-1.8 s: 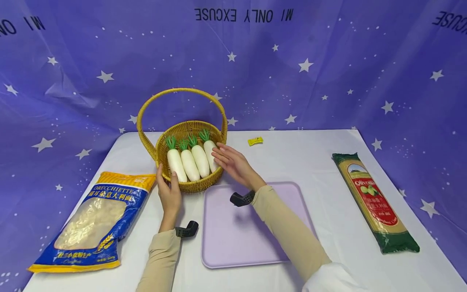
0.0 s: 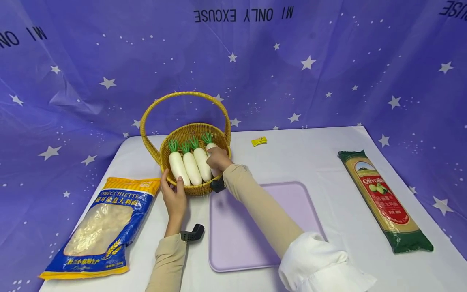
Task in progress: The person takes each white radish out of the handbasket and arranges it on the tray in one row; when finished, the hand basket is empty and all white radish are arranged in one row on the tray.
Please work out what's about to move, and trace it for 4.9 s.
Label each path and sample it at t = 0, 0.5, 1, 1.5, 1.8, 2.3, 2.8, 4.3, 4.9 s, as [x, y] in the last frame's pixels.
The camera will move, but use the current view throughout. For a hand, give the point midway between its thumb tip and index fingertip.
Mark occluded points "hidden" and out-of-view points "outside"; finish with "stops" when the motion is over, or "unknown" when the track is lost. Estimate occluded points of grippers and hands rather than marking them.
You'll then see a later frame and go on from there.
white radish with green top: [213, 157] [212, 156] [206, 152] [211, 170] [217, 216] [219, 233] stops
right hand: [208, 157] [207, 155] [203, 148] [211, 173] [218, 221] [216, 240] [212, 240] [213, 141] [205, 144]

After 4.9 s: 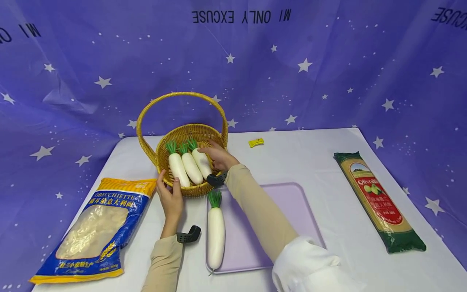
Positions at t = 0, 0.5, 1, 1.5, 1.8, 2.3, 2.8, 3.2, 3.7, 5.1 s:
white radish with green top: [201, 161] [201, 161] [198, 158] [197, 153] [211, 165] [237, 213] [245, 227] stops
right hand: [202, 145] [202, 154] [194, 154] [197, 149] [211, 163] [235, 215] [240, 230] [240, 230] [239, 229] [209, 170]

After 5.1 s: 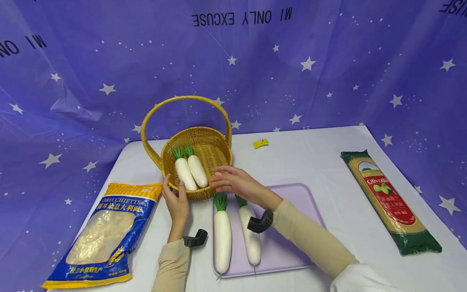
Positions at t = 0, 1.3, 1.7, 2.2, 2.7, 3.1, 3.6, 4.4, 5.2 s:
white radish with green top: [197, 170] [197, 170] [197, 169] [190, 164] [214, 161] [264, 197] [282, 222] [282, 223] [276, 225]
right hand: [213, 173] [196, 166] [190, 170] [187, 164] [213, 162] [262, 200] [277, 227] [274, 227] [271, 225]

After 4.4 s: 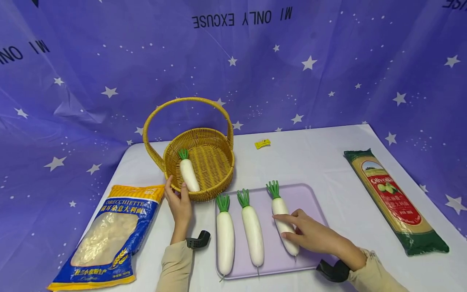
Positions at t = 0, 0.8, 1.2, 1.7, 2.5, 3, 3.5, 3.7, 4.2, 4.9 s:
white radish with green top: [284, 224] [279, 226] [279, 226] [287, 232] [278, 235] [279, 221] stops
right hand: [276, 227] [274, 226] [274, 226] [281, 232] [278, 224] [264, 202] [208, 158] [198, 148] [192, 168] [183, 172]

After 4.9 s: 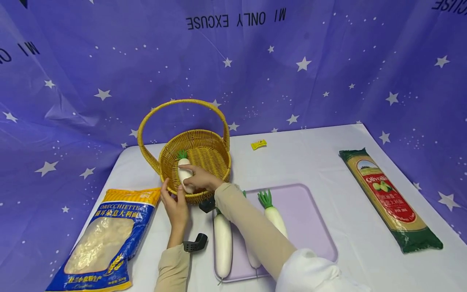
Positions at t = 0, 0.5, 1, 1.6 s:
white radish with green top: [185, 173] [189, 159] [259, 187] [319, 232]
right hand: [179, 175] [187, 160] [260, 192] [317, 239]

